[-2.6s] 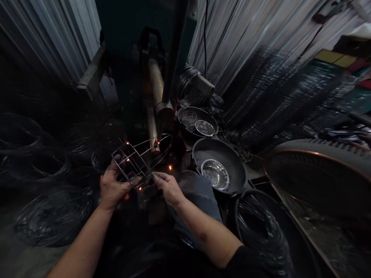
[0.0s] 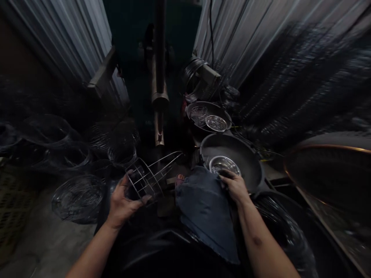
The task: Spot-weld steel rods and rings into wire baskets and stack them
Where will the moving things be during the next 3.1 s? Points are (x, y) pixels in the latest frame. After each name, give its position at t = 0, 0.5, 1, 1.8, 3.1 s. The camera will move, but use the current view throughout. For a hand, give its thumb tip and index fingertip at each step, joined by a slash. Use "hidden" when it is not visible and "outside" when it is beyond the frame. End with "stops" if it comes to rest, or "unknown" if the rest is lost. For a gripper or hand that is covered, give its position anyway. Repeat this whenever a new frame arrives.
wire basket with loop handle: (147, 178) (145, 174) (142, 169) (141, 155) (142, 156)
right hand: (217, 175)/(218, 171) (194, 168)/(195, 172) (165, 154)/(167, 156) (161, 138)/(164, 141) (162, 139)/(164, 140)

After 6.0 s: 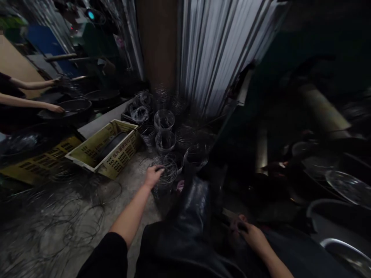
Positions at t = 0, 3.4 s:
left hand: (161, 161)/(162, 162) (256, 243)/(241, 207)

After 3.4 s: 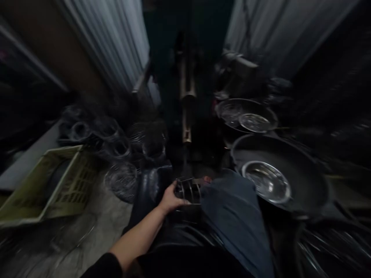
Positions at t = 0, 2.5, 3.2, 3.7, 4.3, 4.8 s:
wire basket with loop handle: (188, 191) (179, 152) (178, 146) (178, 143) (180, 143) (181, 142)
thin steel rods: hidden (206, 132) (200, 128) (200, 126) stops
left hand: (190, 203)/(181, 180) (177, 162)/(165, 141) (179, 156)/(168, 132) (179, 152)/(168, 129) stops

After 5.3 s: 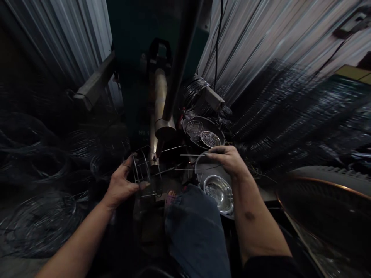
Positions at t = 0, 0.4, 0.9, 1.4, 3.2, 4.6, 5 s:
wire basket with loop handle: (149, 168) (148, 168) (147, 164) (148, 164) (155, 243) (148, 198) (153, 188)
thin steel rods: (194, 161) (172, 159) (170, 157) (170, 153) hidden hidden hidden
right hand: (204, 154)/(206, 155) (179, 157)/(183, 160) (176, 155)/(181, 156) (176, 152)/(181, 152) (162, 238)/(156, 231) (167, 178)/(169, 178) (173, 164)/(177, 167)

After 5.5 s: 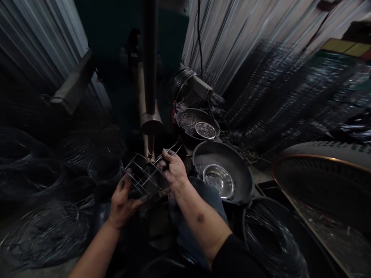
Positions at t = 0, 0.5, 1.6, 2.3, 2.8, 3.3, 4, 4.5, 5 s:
wire basket with loop handle: (146, 175) (144, 169) (144, 170) (143, 166) (142, 162) (143, 165) (158, 227) (150, 270) (150, 244)
left hand: (147, 194)/(130, 171) (147, 187)/(129, 162) (148, 187)/(128, 165) (148, 182)/(126, 161) unknown
right hand: (161, 148)/(166, 152) (159, 142)/(164, 146) (166, 145)/(170, 149) (159, 141)/(164, 143) (158, 139)/(162, 141) (156, 142)/(160, 144) (135, 245)/(131, 242) (171, 201)/(162, 195) (153, 170)/(152, 170)

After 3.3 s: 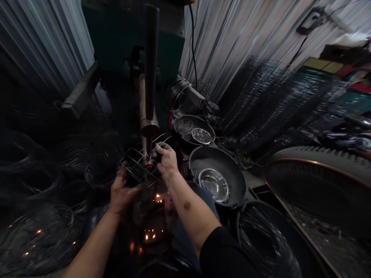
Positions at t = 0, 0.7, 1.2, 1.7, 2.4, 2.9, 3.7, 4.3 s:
wire basket with loop handle: (141, 165) (154, 224) (145, 261) (146, 241) (156, 224) (157, 223) (153, 222) (152, 222)
right hand: (154, 144)/(158, 146) (131, 243)/(127, 240) (166, 197)/(159, 191) (151, 170)/(149, 171) (158, 158)/(152, 156) (158, 158)/(152, 156) (162, 159)/(164, 155) (163, 159)/(165, 156)

